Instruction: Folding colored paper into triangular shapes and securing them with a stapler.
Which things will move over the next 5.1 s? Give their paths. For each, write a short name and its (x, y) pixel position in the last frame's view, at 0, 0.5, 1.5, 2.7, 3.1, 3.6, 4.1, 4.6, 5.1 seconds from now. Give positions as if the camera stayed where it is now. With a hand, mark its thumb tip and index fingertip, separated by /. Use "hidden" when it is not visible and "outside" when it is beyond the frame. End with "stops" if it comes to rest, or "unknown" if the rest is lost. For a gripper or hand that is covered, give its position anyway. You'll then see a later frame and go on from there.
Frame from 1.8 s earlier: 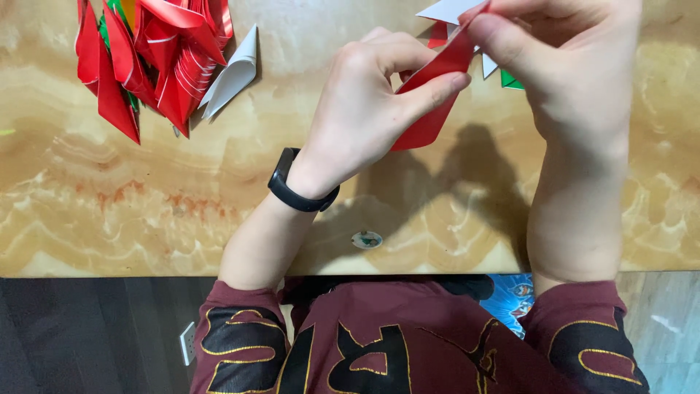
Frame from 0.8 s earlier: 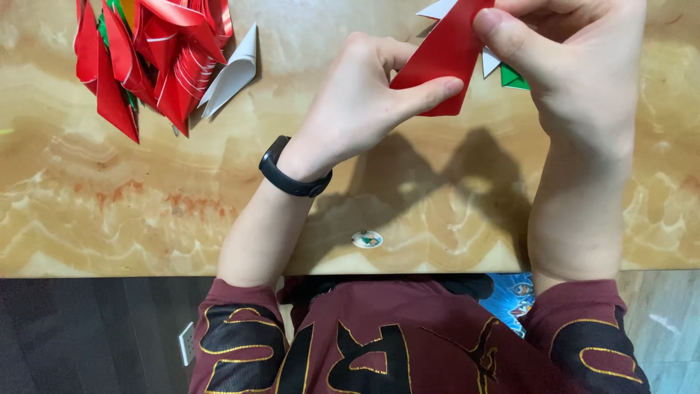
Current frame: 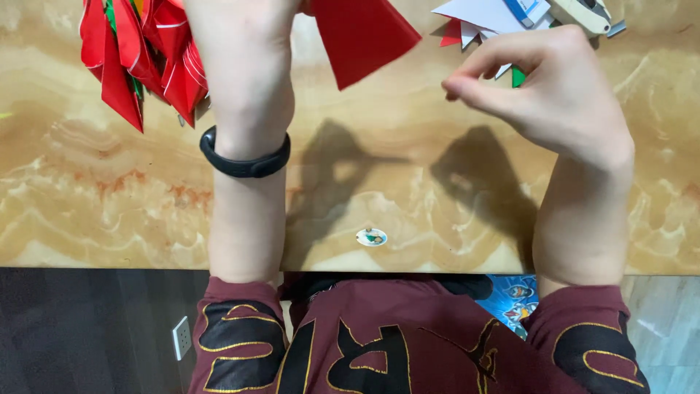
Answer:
red folded paper: (363, 35) (430, 47) (403, 136) (405, 143) (406, 143) (405, 143) (417, 136) stops
right hand: (454, 81)/(458, 78) (451, 58)/(458, 51) (441, 144)/(436, 121) (422, 137)/(424, 133) (424, 134)/(427, 130) (422, 131)/(424, 122) (400, 176)/(399, 144) (402, 174)/(398, 143) (406, 180)/(396, 139)

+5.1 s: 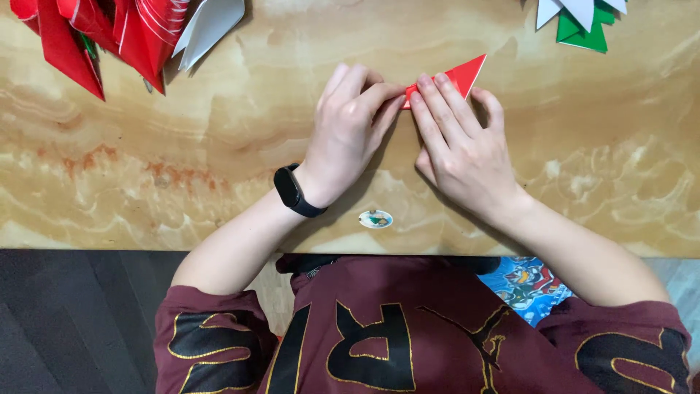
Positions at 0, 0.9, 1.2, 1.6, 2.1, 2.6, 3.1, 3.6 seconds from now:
red folded paper: (444, 83) (433, 81) (433, 85) (431, 80) (425, 83) (431, 78) (461, 85) (461, 89)
left hand: (401, 99)/(401, 93) (405, 156)/(405, 101) (380, 144)/(347, 87) (404, 155)/(400, 101) (389, 149)/(378, 95) (384, 122)/(372, 78) (458, 108)/(472, 78) (457, 108)/(476, 85)
right hand: (423, 139)/(415, 88) (425, 136)/(414, 84) (426, 129)/(418, 81) (424, 128)/(417, 80) (453, 124)/(441, 85) (465, 119)/(459, 83) (612, 249)/(602, 256) (625, 239)/(623, 242)

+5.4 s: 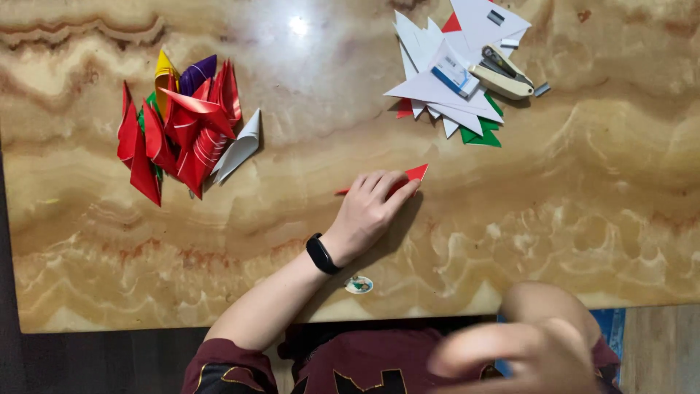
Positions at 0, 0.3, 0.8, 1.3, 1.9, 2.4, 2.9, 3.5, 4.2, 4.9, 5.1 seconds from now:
red folded paper: (405, 177) (379, 160) (340, 134) (360, 158) (384, 169) (389, 170) (380, 174) (380, 176) (383, 177) stops
left hand: (409, 198)/(417, 179) (388, 182)/(388, 161) (320, 141)/(328, 121) (354, 151)/(349, 131) (367, 142)/(374, 131) (375, 155)/(369, 140) (371, 155)/(365, 132) (371, 160)/(364, 140) (371, 149)/(367, 149) (368, 155)/(363, 147) (372, 158)/(370, 148)
right hand: outside (456, 174)/(434, 149) (359, 162)/(351, 134) (376, 157)/(371, 146) (389, 148)/(393, 138) (396, 147)/(386, 138) (375, 155)/(376, 154) (389, 164)/(377, 152) (391, 169)/(380, 158) (405, 158)/(388, 145) (410, 159)/(392, 145)

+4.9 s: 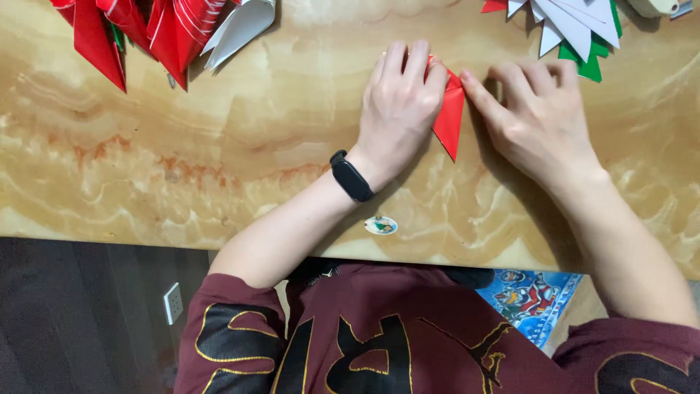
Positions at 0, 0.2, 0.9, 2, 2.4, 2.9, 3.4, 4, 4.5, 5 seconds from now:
red folded paper: (450, 112) (451, 113) (453, 113) (452, 106) (465, 104) (473, 128) (478, 117) (480, 107) (504, 84) (523, 97)
left hand: (433, 79)/(431, 66) (439, 85)/(443, 69) (444, 81)/(445, 62) (434, 79)/(458, 55) (428, 88)/(450, 76) (455, 117)/(460, 89) (460, 97)/(462, 90) (462, 102)/(462, 94) (474, 107)/(478, 92) (472, 110)/(479, 84)
right hand: (480, 94)/(466, 70) (487, 96)/(471, 71) (477, 106)/(467, 75) (466, 80)/(469, 78) (491, 83)/(490, 75) (474, 115)/(473, 105) (466, 110)/(479, 108) (484, 105)/(484, 120) (529, 92)/(501, 107) (499, 115)/(494, 112)

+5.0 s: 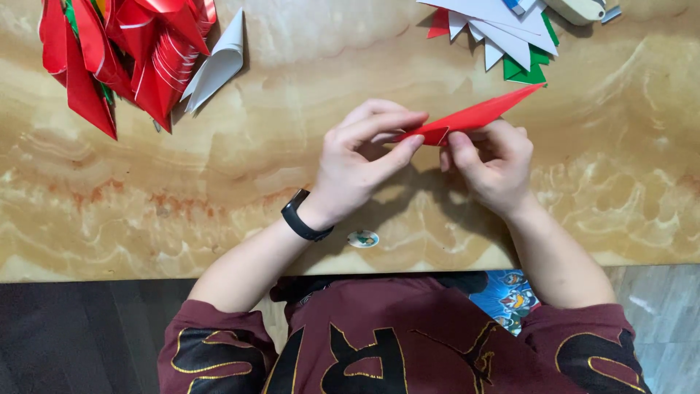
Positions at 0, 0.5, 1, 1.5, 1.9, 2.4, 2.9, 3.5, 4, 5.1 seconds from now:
red folded paper: (465, 119) (477, 127) (480, 129) (491, 132) (475, 123) (444, 106) (427, 72) (417, 66) (443, 77) (446, 84)
cream stapler: (576, 10) (576, 10) (576, 10) (576, 10) (576, 10) (576, 10) (536, 41) (495, 73) (446, 118) (440, 122)
left hand: (418, 137)/(419, 114) (426, 145)/(431, 135) (424, 147)/(429, 137) (428, 148)/(429, 127) (418, 131)/(419, 117) (406, 112)/(409, 106) (385, 96)/(392, 89) (374, 92)/(381, 85) (391, 109)/(392, 104) (395, 115)/(394, 106)
right hand: (451, 135)/(447, 132) (445, 141)/(457, 177) (448, 142)/(451, 168) (456, 147)/(448, 161) (423, 139)/(429, 155) (425, 135)/(430, 137) outside (509, 98)/(504, 50) (446, 138)/(435, 92) (427, 148)/(427, 97)

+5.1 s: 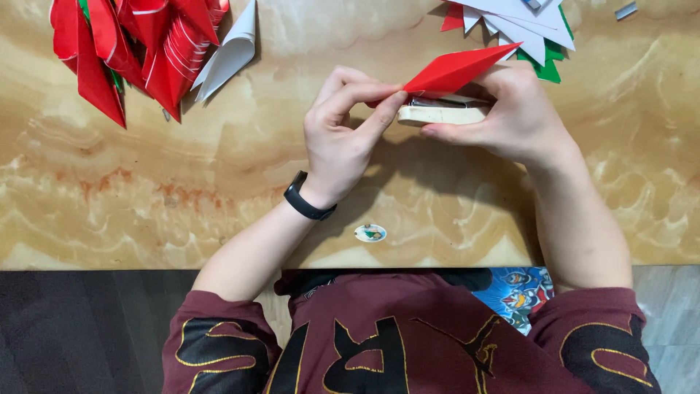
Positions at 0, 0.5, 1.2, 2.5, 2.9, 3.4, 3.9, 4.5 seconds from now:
red folded paper: (451, 71) (457, 90) (421, 63) (402, 110) (410, 120) (410, 128) (405, 87) (380, 92)
cream stapler: (443, 109) (448, 114) (456, 93) (450, 94) stops
left hand: (398, 102)/(399, 93) (418, 131)/(416, 90) (386, 85)/(383, 53) (398, 116)/(383, 119) (405, 134)/(391, 133) (435, 148)/(416, 140) (400, 134)/(398, 59) (397, 107)/(402, 81)
right hand: (429, 137)/(431, 86) (431, 133)/(439, 96) (449, 119)/(454, 74) (363, 184)/(381, 146) (394, 174)/(374, 155) (388, 212)/(396, 163) (394, 146)/(405, 114) (437, 108)/(432, 76)

